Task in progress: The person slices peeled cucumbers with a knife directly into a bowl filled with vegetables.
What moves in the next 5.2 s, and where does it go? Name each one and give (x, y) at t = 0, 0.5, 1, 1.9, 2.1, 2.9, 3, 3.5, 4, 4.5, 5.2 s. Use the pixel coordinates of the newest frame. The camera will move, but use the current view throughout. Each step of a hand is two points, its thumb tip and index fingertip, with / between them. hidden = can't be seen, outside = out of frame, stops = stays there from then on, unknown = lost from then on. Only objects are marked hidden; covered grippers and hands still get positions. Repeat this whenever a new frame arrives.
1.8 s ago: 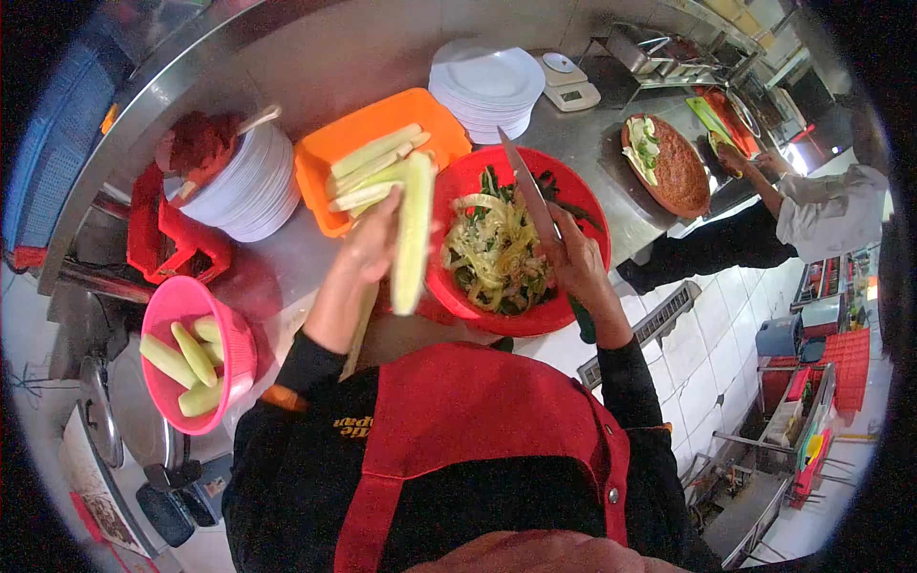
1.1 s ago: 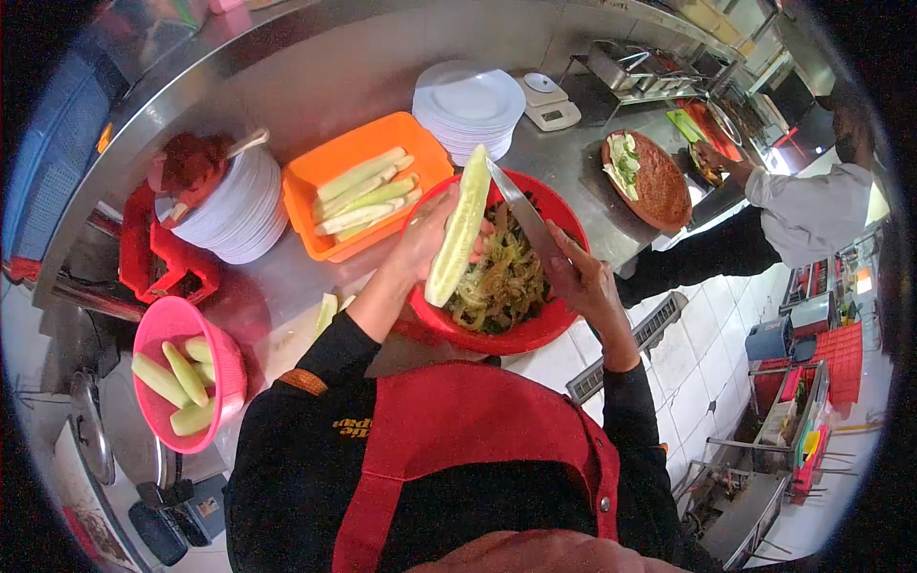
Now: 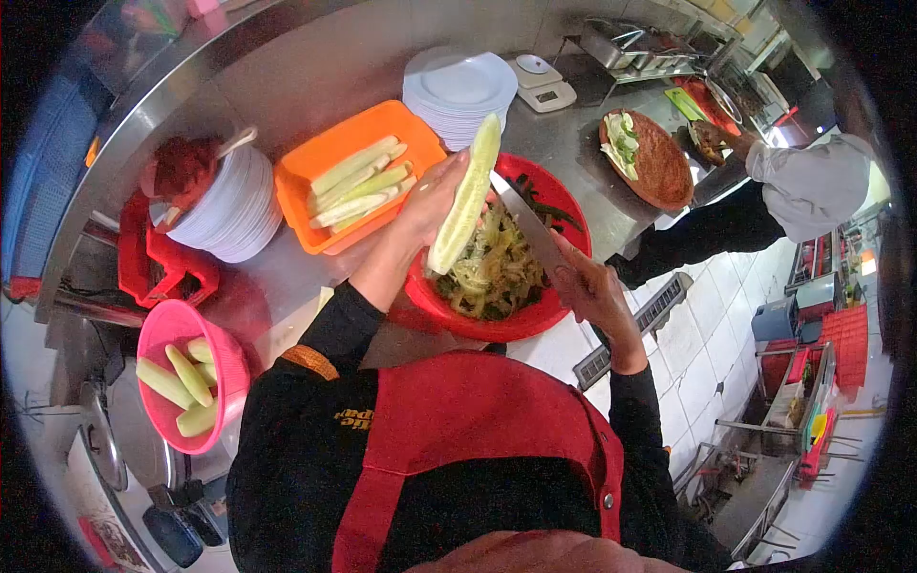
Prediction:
green-handled kitchen knife: (545, 246) (562, 221) (543, 240) (543, 276) (556, 232) (524, 236) (524, 232) (514, 225) (505, 203) (502, 229) (535, 273)
peeled cucumber half: (466, 196) (473, 195) (470, 183) (451, 150) (473, 154) (500, 152) (498, 151) (490, 157) (481, 143) (457, 130) (431, 125)
left hand: (465, 151)/(487, 169) (471, 149)/(494, 162) (466, 140)/(491, 152) (428, 111)/(464, 114) (446, 118)/(486, 123) (485, 133)/(498, 132) (485, 131)/(499, 132) (476, 140)/(489, 142) (455, 121)/(476, 116) (420, 103)/(451, 97) (384, 94)/(423, 100)
right hand: (560, 277)/(556, 236) (578, 250)/(574, 209) (564, 268)/(555, 230) (559, 311)/(550, 273) (559, 273)/(567, 238) (531, 262)/(536, 210) (530, 263)/(536, 209) (523, 264)/(529, 208) (519, 263)/(521, 205) (512, 281)/(517, 230) (542, 320)/(543, 270)

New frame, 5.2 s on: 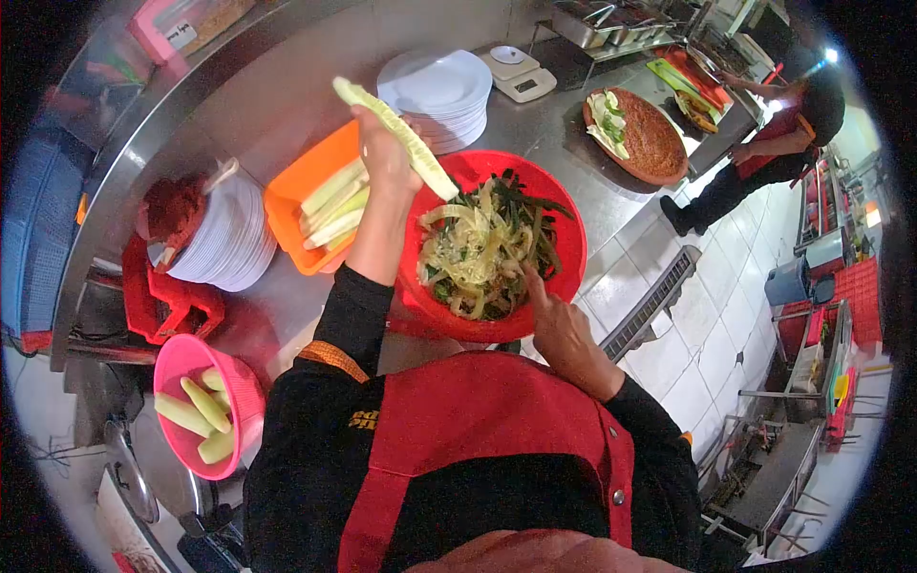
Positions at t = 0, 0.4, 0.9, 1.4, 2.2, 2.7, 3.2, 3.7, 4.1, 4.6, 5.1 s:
green-handled kitchen knife: (526, 269) (505, 265) (508, 266) (501, 259) (490, 238) (489, 233) (521, 235) (521, 241) (550, 243) (508, 248) (541, 229)
peeled cucumber half: (401, 135) (422, 147) (428, 157) (425, 163) (430, 160) (439, 165) (461, 203) (473, 216) (378, 208) (422, 216) (432, 220)
left hand: (350, 111)/(390, 110) (379, 110)/(418, 117) (384, 115)/(425, 126) (378, 127)/(420, 132) (379, 148)/(427, 139) (409, 152)/(424, 148) (425, 168)/(472, 181) (441, 172)/(493, 177) (393, 171)/(396, 183) (445, 191)/(453, 179) (463, 190)/(468, 185)
right hand: (539, 316)/(533, 265) (552, 316)/(530, 269) (552, 315)/(529, 267) (535, 307)/(518, 259) (511, 272)/(513, 215) (510, 271)/(504, 219) (537, 278)/(534, 230) (528, 282)/(532, 235) (553, 274)/(566, 234) (533, 282)/(529, 260) (569, 267)/(556, 233)

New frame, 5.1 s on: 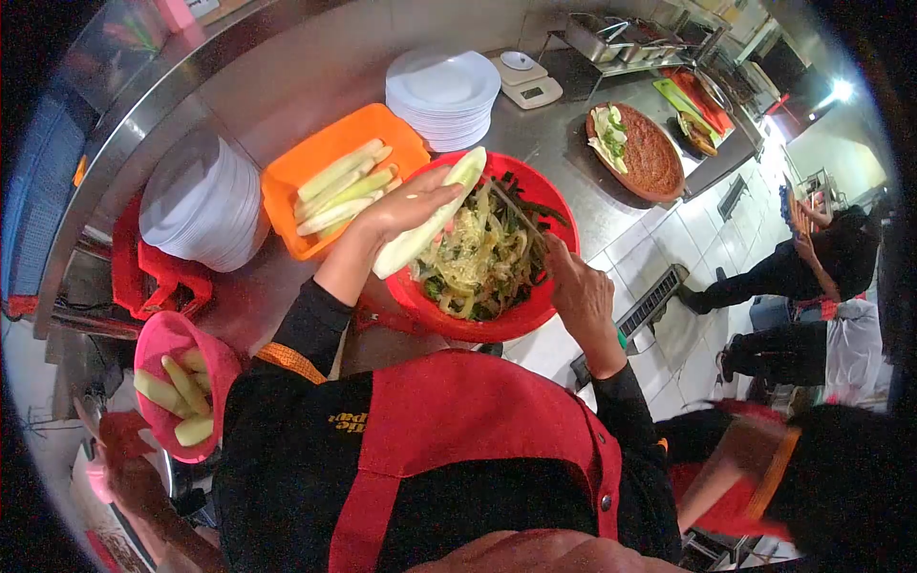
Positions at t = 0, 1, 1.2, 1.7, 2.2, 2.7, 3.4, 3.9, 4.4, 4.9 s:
green-handled kitchen knife: (539, 233) (556, 239) (546, 243) (546, 248) (554, 256) (527, 272) (537, 251) (548, 218) (568, 180) (635, 172)
peeled cucumber half: (431, 215) (449, 218) (451, 216) (455, 212) (466, 215) (467, 228) (455, 252) (486, 271) (504, 248) (537, 231)
left hand: (465, 188)/(470, 184) (480, 196)/(490, 195) (483, 196)/(493, 196) (487, 196)/(498, 193) (482, 230)/(505, 204) (477, 209)/(492, 201) (473, 253)/(479, 243) (502, 271)/(518, 258) (483, 264)/(490, 263) (448, 265)/(464, 245)
right hand: (563, 273)/(553, 239) (578, 271)/(569, 244) (574, 275)/(565, 247) (575, 278)/(565, 250) (581, 282)/(565, 252) (544, 298)/(549, 281) (545, 278)/(556, 241) (519, 256)/(530, 237) (540, 227)/(553, 207) (597, 218)/(608, 202)

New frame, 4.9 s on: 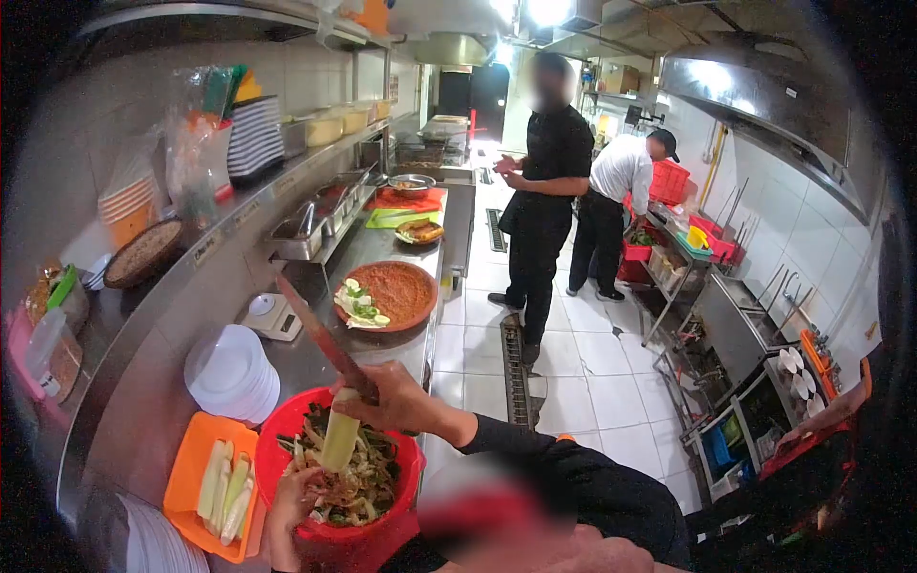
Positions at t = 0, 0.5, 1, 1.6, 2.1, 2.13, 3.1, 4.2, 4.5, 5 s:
green-handled kitchen knife: (338, 358) (335, 381) (512, 321) (434, 356) (399, 382) (394, 390) (373, 434) (376, 441) (382, 442) (359, 453)
peeled cucumber half: (341, 433) (347, 449) (311, 458) (312, 461) (303, 467) (303, 467) (296, 472) (221, 499) (228, 494) (228, 494)
left hand: (325, 495)/(323, 475) (361, 477)/(350, 447) (328, 469)/(319, 453) (327, 466)/(324, 454) (319, 467)/(317, 460) (319, 467)/(317, 461) (308, 467)/(308, 464) (210, 487)/(211, 485) (209, 528)/(204, 531) outside
right hand: (341, 406)/(342, 389) (349, 421)/(343, 399) (525, 274)/(508, 269) (431, 375)/(418, 384) (399, 403)/(390, 412) (393, 410)/(385, 419) (373, 447)/(368, 456) (376, 451)/(364, 441) (379, 453)/(366, 438) (362, 463)/(350, 449)

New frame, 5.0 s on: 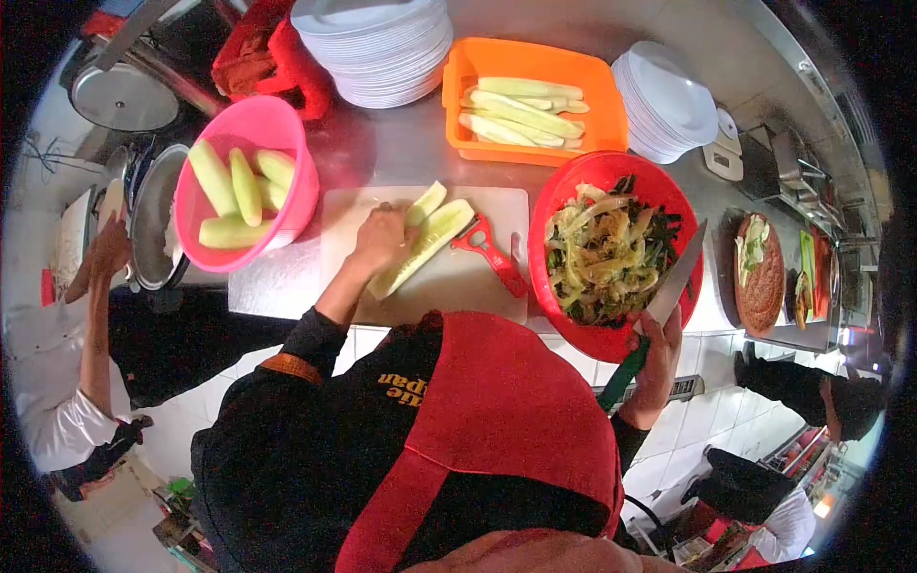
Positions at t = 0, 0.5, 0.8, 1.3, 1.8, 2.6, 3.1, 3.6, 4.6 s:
green-handled kitchen knife: (661, 308) (662, 320) (671, 306) (716, 269) (703, 286) (698, 300) (685, 304) (654, 314) (689, 277)
peeled cucumber half: (415, 215) (418, 207) (510, 198) (694, 289) (673, 230) (707, 245) (716, 246) (709, 209) (719, 226)
left hand: (413, 230)/(404, 213) (418, 205)/(414, 190) (488, 172)/(502, 157) (689, 220)/(694, 249) (673, 185)/(679, 208) (704, 189)/(693, 226) (718, 187)/(694, 228) (710, 149)/(716, 184) (694, 163)/(691, 188)
right hand: (650, 314)/(660, 293) (657, 314)/(664, 299) (659, 307)/(665, 294) (698, 282)/(715, 264) (692, 305)/(699, 299) (694, 323)/(684, 327) (677, 330)/(667, 336) (653, 335)/(641, 347) (665, 314)/(705, 280)

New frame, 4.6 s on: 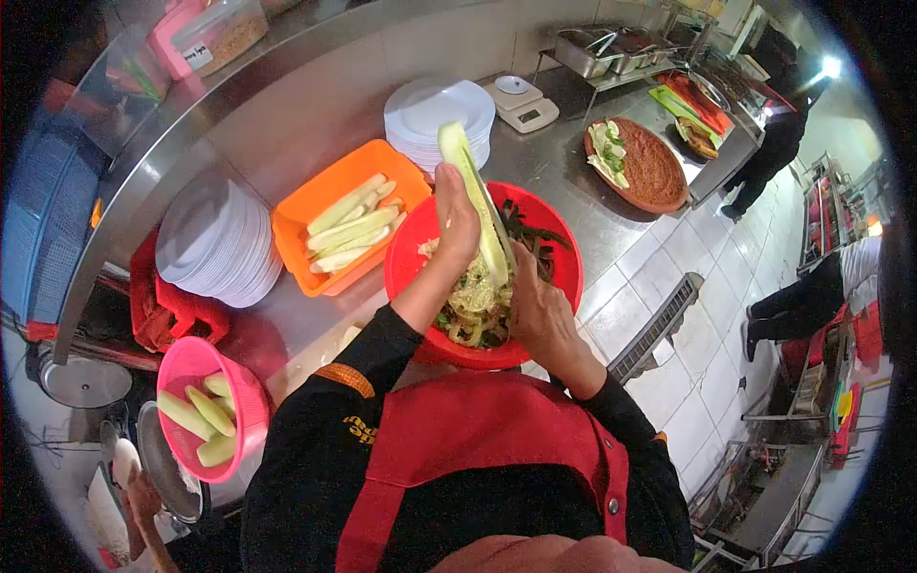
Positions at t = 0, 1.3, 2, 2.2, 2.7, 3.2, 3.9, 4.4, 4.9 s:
green-handled kitchen knife: (507, 251) (495, 286) (513, 294) (510, 298) (508, 281) (515, 274) (501, 272) (502, 274) (515, 294)
peeled cucumber half: (476, 201) (423, 184) (428, 193) (434, 195) (458, 211) (469, 221) (467, 219) (473, 240) (468, 260)
left hand: (445, 168)/(469, 183) (368, 154)/(412, 162) (377, 152)/(417, 161) (390, 150)/(429, 169) (422, 162)/(458, 185) (428, 170)/(469, 188) (418, 190)/(473, 209) (433, 197)/(471, 213) (439, 207)/(481, 212)
right hand: (518, 292)/(519, 240) (518, 332)/(516, 293) (547, 340)/(534, 294) (552, 338)/(532, 297) (545, 320)/(528, 280) (546, 310)/(534, 269) (528, 318)/(521, 277) (522, 315)/(522, 278) (527, 330)/(530, 309)

